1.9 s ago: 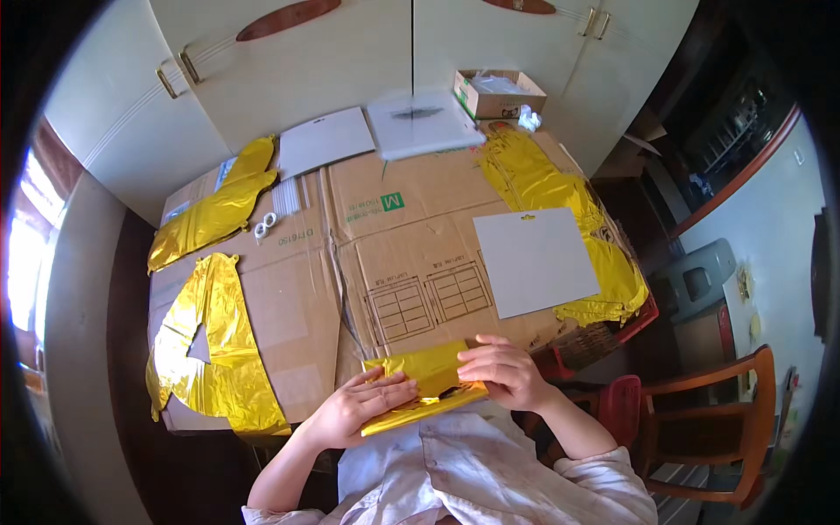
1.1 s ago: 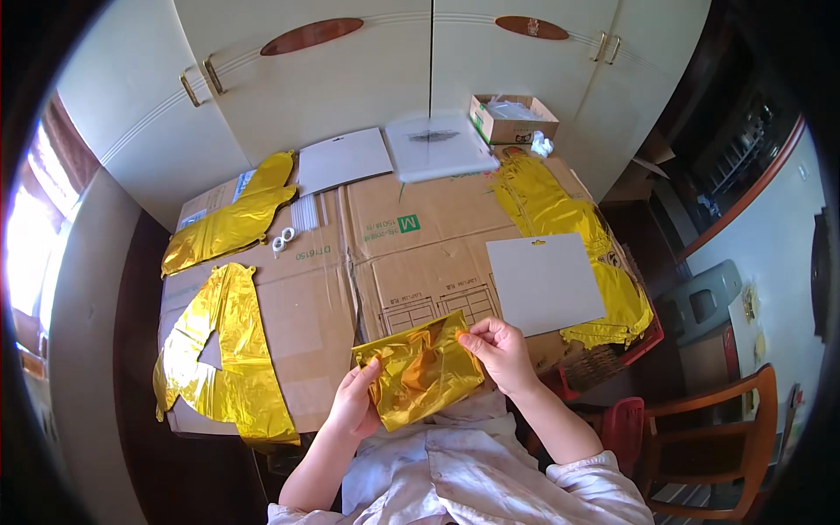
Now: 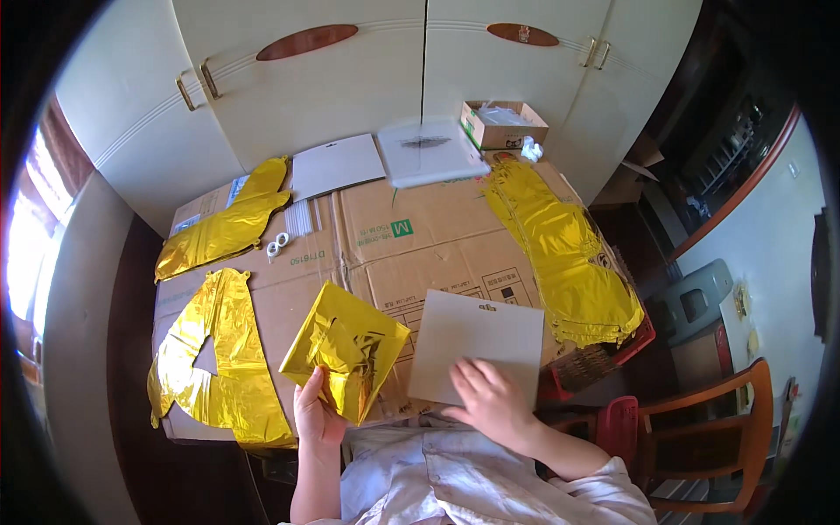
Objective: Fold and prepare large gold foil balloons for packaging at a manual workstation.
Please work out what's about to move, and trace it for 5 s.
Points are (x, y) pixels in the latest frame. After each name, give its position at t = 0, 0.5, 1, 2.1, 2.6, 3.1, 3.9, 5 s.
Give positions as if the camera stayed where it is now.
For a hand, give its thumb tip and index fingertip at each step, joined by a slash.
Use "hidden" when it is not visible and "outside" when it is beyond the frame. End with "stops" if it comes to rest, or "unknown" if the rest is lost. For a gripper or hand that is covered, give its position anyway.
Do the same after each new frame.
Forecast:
folded gold foil balloon: (345, 350) (389, 362) (416, 340) (422, 336) (425, 336) (423, 338) (405, 406) (408, 404)
white backing card: (478, 352) (453, 350) (434, 333) (436, 335) (436, 336) (435, 336) (414, 401) (413, 402)
left hand: (318, 370)/(321, 352) (367, 382)/(363, 367) (405, 358)/(397, 340) (399, 390)/(395, 356) (411, 368)/(412, 318) (401, 383)/(412, 305) (393, 452)/(393, 436) (402, 449)/(404, 436)
right hand: (450, 409)/(455, 369) (495, 380)/(497, 347) (451, 349)/(451, 311) (436, 343)/(441, 298) (435, 348)/(442, 297) (435, 370)/(446, 295) (432, 435)/(412, 362) (420, 354)/(410, 345)

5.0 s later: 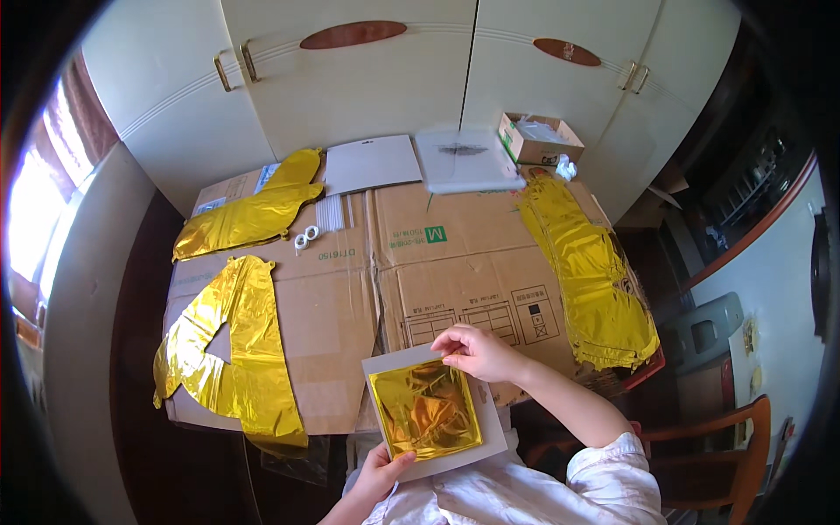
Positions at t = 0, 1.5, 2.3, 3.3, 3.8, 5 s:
folded gold foil balloon: (424, 409) (424, 418) (376, 394) (397, 404) (397, 404) (410, 393)
white backing card: (433, 409) (436, 414) (386, 386) (403, 394) (401, 394) (416, 384)
clear plastic bag with warning text: hidden (468, 166) (482, 285) (468, 313) (450, 328) (425, 365)
left hand: (412, 454)/(415, 441) (402, 448)/(410, 444) (373, 429)/(381, 417) (400, 433)/(407, 429) (402, 434)/(408, 423) (414, 439)/(422, 434)
right hand: (443, 361)/(433, 351) (472, 202)/(472, 202) (473, 328)/(469, 310) (439, 346)/(443, 346) (425, 361)/(427, 360) (417, 405)/(409, 395)

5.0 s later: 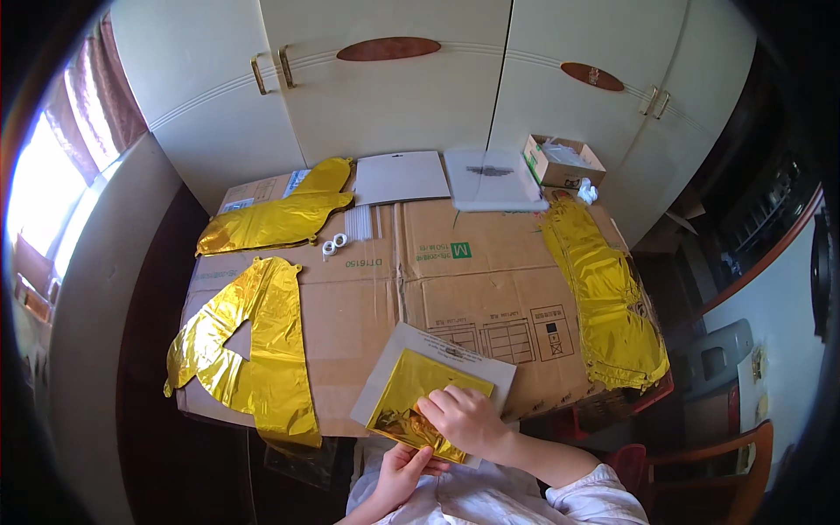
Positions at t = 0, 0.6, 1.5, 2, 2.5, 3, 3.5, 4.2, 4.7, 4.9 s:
folded gold foil balloon: (427, 402) (429, 394) (433, 392) (441, 382) (446, 371) (461, 352) (466, 341) (466, 336) (462, 342) (463, 350)
white backing card: (433, 394) (429, 388) (435, 384) (444, 374) (447, 364) (462, 345) (466, 337) (466, 335) (462, 338) (463, 345)
clear plastic bag with warning text: (444, 375) (429, 388) (435, 387) (443, 378) (446, 368) (461, 349) (465, 342) (464, 340) (460, 343) (461, 350)
small white ribbon roll: (328, 247) (328, 247) (328, 247) (328, 247) (328, 247) (326, 247) (407, 375) (445, 374) hidden hidden
left hand: (426, 447)/(434, 443) (429, 442)/(437, 447) (416, 453)/(426, 457) (425, 446)/(437, 449) (432, 458)/(436, 452) (328, 256)/(327, 254) (392, 382)/(398, 377) (461, 426)/(448, 385) (478, 430)/(460, 392) (440, 444)/(439, 418)
right hand: (433, 414)/(427, 404) (423, 441)/(417, 432) (419, 441)/(409, 422) (443, 433)/(439, 413) (455, 420)/(453, 406) (471, 403)/(466, 389) (485, 387)/(481, 376) (485, 378)/(481, 369) (476, 392)/(475, 382) (470, 399)/(473, 392)

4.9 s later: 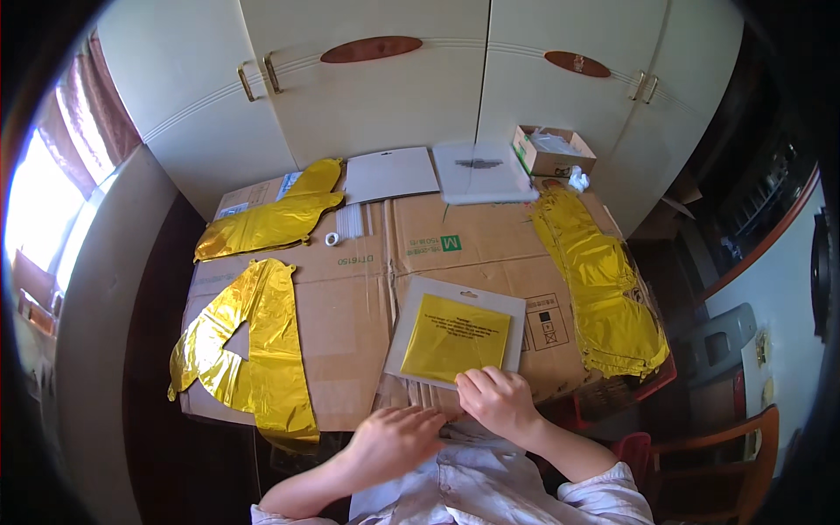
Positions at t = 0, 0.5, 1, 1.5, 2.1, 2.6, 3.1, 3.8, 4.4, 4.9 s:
translucent plastic straw: hidden hidden (380, 248) (394, 393) (386, 376) (391, 383) (407, 356) (410, 351) (409, 362) (414, 376)
left hand: (436, 435)/(435, 410) (367, 232)/(362, 232) (372, 258)/(365, 259) (382, 417)/(376, 415) (386, 397)/(383, 398) (389, 405)/(386, 403) (405, 383)/(398, 380) (402, 390)/(403, 377) (406, 403)/(409, 391) (410, 421)/(419, 406)
right hand: (466, 390)/(469, 382) (418, 371)/(414, 334) (413, 386)/(418, 335) (421, 372)/(428, 355) (423, 374)/(428, 366) (422, 378)/(424, 364) (424, 379)/(425, 367) (431, 386)/(429, 375) (439, 393)/(435, 386) (455, 413)/(445, 399)

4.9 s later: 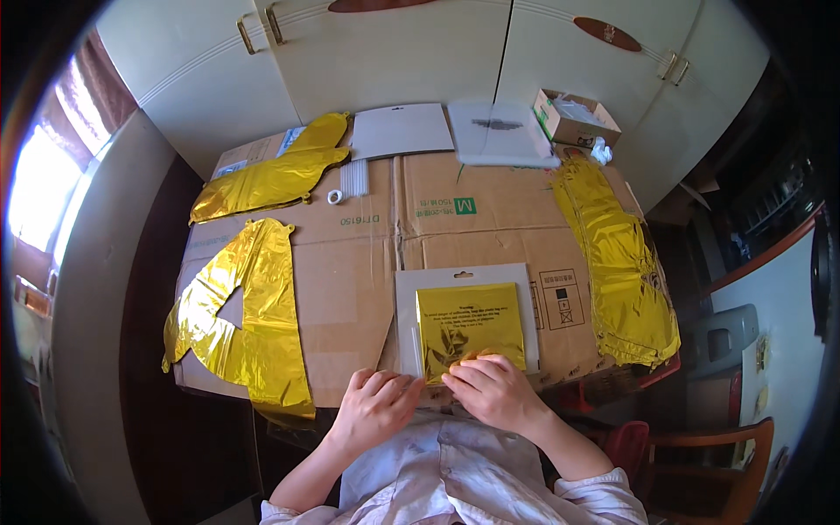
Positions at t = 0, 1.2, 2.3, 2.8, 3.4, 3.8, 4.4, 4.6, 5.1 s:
translucent plastic straw: (417, 350) (424, 358) (420, 359) (420, 363) (422, 367) (416, 365) stops
thin adhesive liner strip: hidden hidden hidden (441, 409) (630, 384) hidden hidden hidden hidden
left hand: (411, 399)/(421, 383) (406, 411)/(409, 405) (413, 413)/(412, 401) (413, 405)/(412, 404) (408, 408)/(409, 408) (407, 407)/(410, 400) (409, 398)/(409, 397) (407, 395)/(405, 396) (405, 390)/(402, 393)
right hand: (459, 392)/(450, 377) (428, 413)/(431, 413) (425, 420)/(426, 417) (459, 420)/(464, 421) (694, 372)/(686, 369) (528, 413)/(534, 386) (521, 391)/(538, 390) (524, 387)/(538, 390) (525, 380)/(535, 388)

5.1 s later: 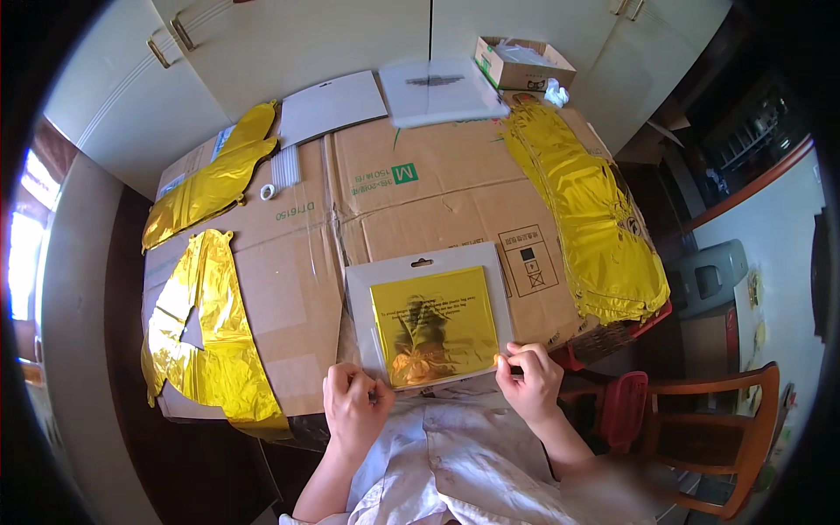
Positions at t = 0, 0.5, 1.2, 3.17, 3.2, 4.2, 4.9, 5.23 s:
left hand: (373, 385)/(369, 389) (422, 408)/(426, 382) (422, 414)/(385, 368) (470, 421)/(480, 403) (464, 421)/(473, 404) (444, 415)/(447, 398) (442, 415)/(445, 402) (475, 416)/(474, 391)
right hand: (501, 355)/(513, 363) (503, 356)/(503, 342) (516, 367)/(505, 354) (629, 328)/(627, 320) (626, 323)/(624, 316) (589, 302)/(593, 291) (581, 306)/(586, 294) (546, 361)/(525, 357)

